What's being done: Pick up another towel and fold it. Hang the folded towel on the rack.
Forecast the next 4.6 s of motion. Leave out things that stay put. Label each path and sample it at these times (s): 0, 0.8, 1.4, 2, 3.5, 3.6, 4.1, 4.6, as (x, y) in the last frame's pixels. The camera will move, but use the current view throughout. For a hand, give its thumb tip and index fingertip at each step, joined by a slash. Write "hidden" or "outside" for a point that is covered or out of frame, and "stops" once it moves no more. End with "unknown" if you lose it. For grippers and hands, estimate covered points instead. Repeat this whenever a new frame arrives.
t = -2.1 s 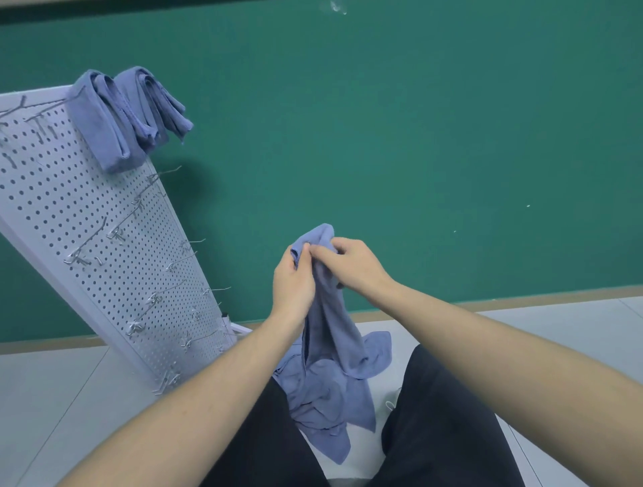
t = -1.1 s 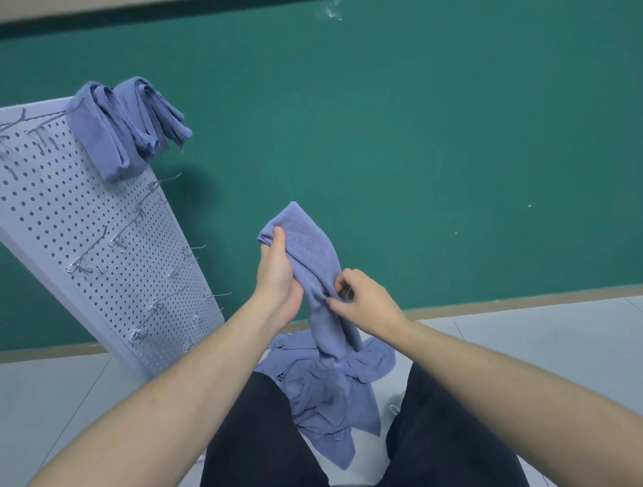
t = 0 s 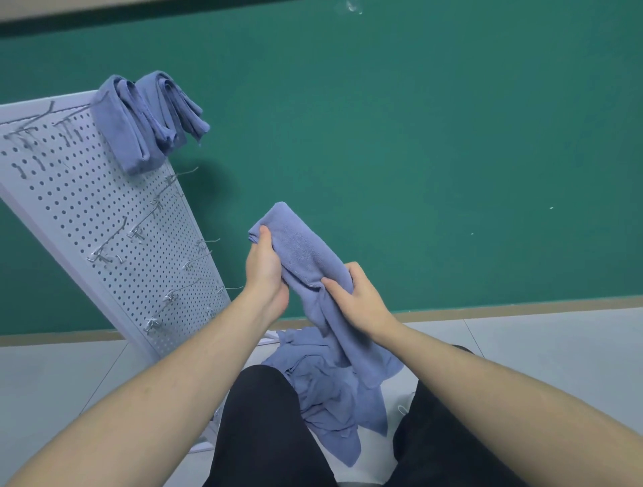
blue towel: (320, 286) (308, 285) (229, 210) (137, 100) (117, 114) (119, 118) (117, 126) (112, 132)
left hand: (265, 227)/(284, 230) (257, 254)/(244, 238) (222, 204)/(208, 209) (125, 81)/(123, 90) (68, 62)/(86, 91) (74, 69)/(86, 91) (66, 101)/(56, 83) (107, 141)/(60, 110)
right hand: (325, 281)/(333, 283) (295, 286)/(300, 274) (231, 203)/(225, 193) (135, 80)/(141, 90) (121, 103)/(92, 79) (123, 87)/(99, 73) (118, 98)/(123, 120) (99, 124)/(103, 129)

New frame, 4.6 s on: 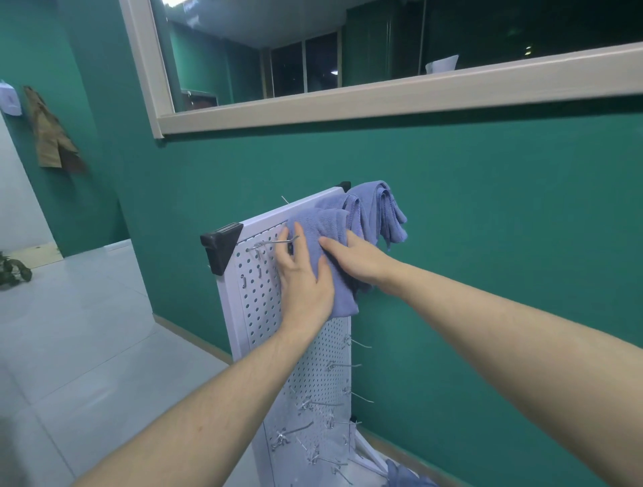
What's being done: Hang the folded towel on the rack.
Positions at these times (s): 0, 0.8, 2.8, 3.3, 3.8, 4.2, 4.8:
left hand: (320, 255)/(294, 221) (372, 359)/(368, 309) outside outside (513, 474)/(502, 481) (574, 445)/(577, 447) (620, 434)/outside
right hand: (319, 239)/(318, 237) (412, 313)/(411, 321) outside outside outside (590, 454)/(634, 482) outside/(642, 423)

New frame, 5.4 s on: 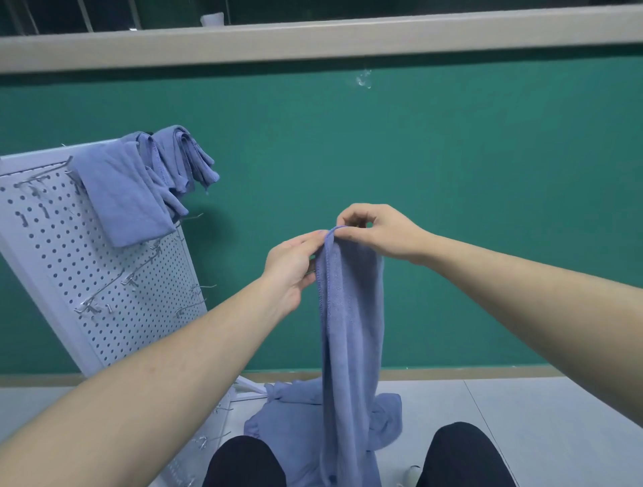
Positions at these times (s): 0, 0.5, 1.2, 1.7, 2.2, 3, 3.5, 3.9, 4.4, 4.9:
blue towel: (352, 346) (338, 351) (341, 352) (336, 339) (331, 334) (344, 337) (348, 356) (350, 358) (371, 338) (328, 348)
left hand: (331, 235)/(332, 234) (329, 229)/(330, 234) (308, 230)/(308, 232) (289, 232)/(288, 234) (285, 233)/(283, 234) (338, 265)/(353, 278) (332, 257)/(333, 254) (324, 254)/(328, 256) (333, 279)/(338, 271) (311, 270)/(313, 270)
right hand: (336, 231)/(340, 233) (332, 238)/(332, 238) (348, 255)/(374, 255) (361, 238)/(380, 230) (356, 218)/(344, 222) (363, 214)/(361, 231) (366, 231)/(340, 265) (362, 268)/(348, 270) (368, 258)/(364, 271) (361, 298)/(360, 307)

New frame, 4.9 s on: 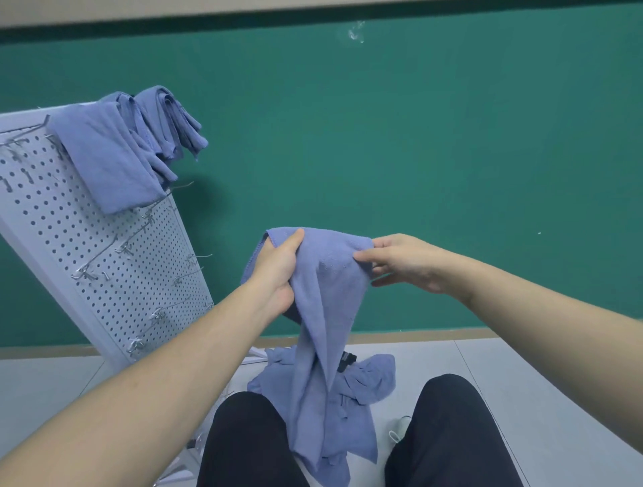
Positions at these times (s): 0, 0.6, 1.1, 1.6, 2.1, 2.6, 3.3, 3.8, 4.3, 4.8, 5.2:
blue towel: (321, 306) (360, 291) (326, 308) (324, 299) (354, 311) (327, 311) (344, 305) (344, 316) (348, 314) (358, 314) (360, 315)
left hand: (303, 232)/(306, 233) (317, 244)/(321, 227) (315, 241)/(324, 244) (295, 234)/(296, 234) (313, 260)/(317, 250) (301, 242)/(308, 241) (313, 254)/(317, 242) (313, 273)/(320, 256) (313, 264)/(314, 272) (308, 288)/(311, 295) (312, 250)/(320, 255)
right hand: (353, 258)/(352, 267) (358, 225)/(350, 237) (346, 251)/(345, 246) (353, 233)/(354, 247) (361, 245)/(354, 240) (361, 257)/(370, 258) (372, 238)/(363, 234) (367, 263)/(360, 242) (366, 257)/(377, 253) (364, 249)/(359, 247) (354, 243)/(377, 247)

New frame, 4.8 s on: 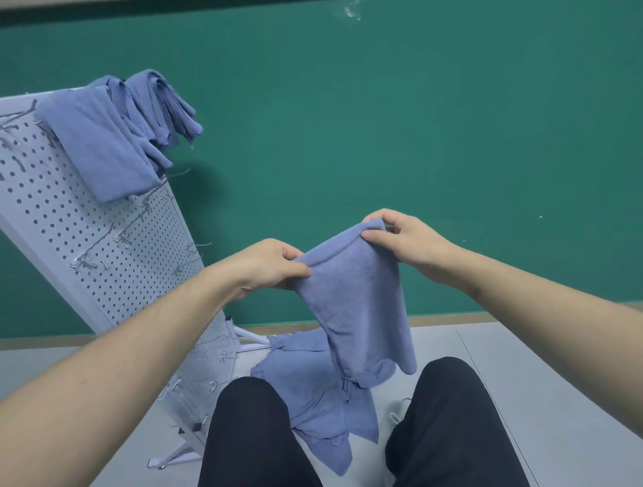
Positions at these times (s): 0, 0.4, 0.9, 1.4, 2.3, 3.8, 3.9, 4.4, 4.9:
blue towel: (357, 298) (359, 298) (353, 294) (346, 304) (312, 293) (83, 217) (73, 213) (34, 114) (57, 169)
left hand: (307, 273)/(310, 280) (310, 235)/(318, 240) (327, 249)/(318, 261) (331, 242)/(324, 255) (286, 214)/(299, 211) (74, 173)/(91, 165) (62, 162)/(78, 156) outside outside
right hand: (362, 233)/(358, 231) (353, 227)/(376, 231) (357, 242)/(372, 243) (339, 237)/(345, 243) (304, 258)/(312, 247) (116, 179)/(100, 154) (112, 154)/(88, 145) (56, 47)/(28, 36) (61, 137)/(65, 152)

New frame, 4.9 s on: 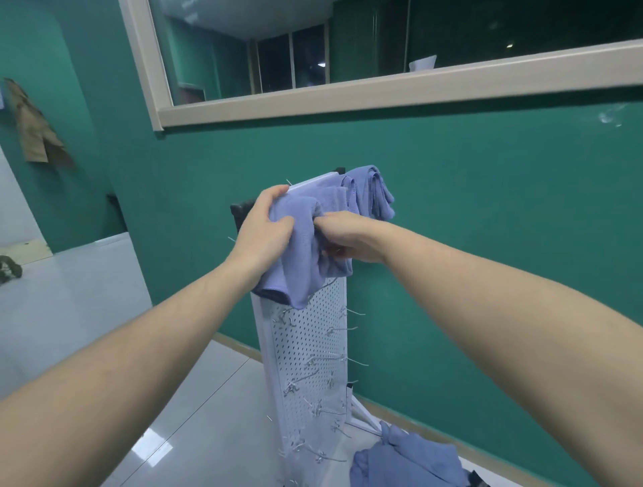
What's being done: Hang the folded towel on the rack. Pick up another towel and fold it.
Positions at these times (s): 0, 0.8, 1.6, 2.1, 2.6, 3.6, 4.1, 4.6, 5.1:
left hand: (282, 221)/(287, 186) (285, 273)/(256, 231) (303, 350)/(292, 351) (420, 402)/(411, 408) (449, 464)/(443, 459) outside/(457, 467) (474, 456)/(481, 455) (475, 440)/(476, 444) (502, 473)/(500, 450)
right hand: (311, 230)/(308, 240) (323, 260)/(342, 246) (340, 338)/(339, 343) (472, 400)/(471, 405) (490, 486)/outside (462, 459)/(461, 461) (489, 437)/(493, 444) (505, 454)/(507, 459) (502, 456)/(502, 458)

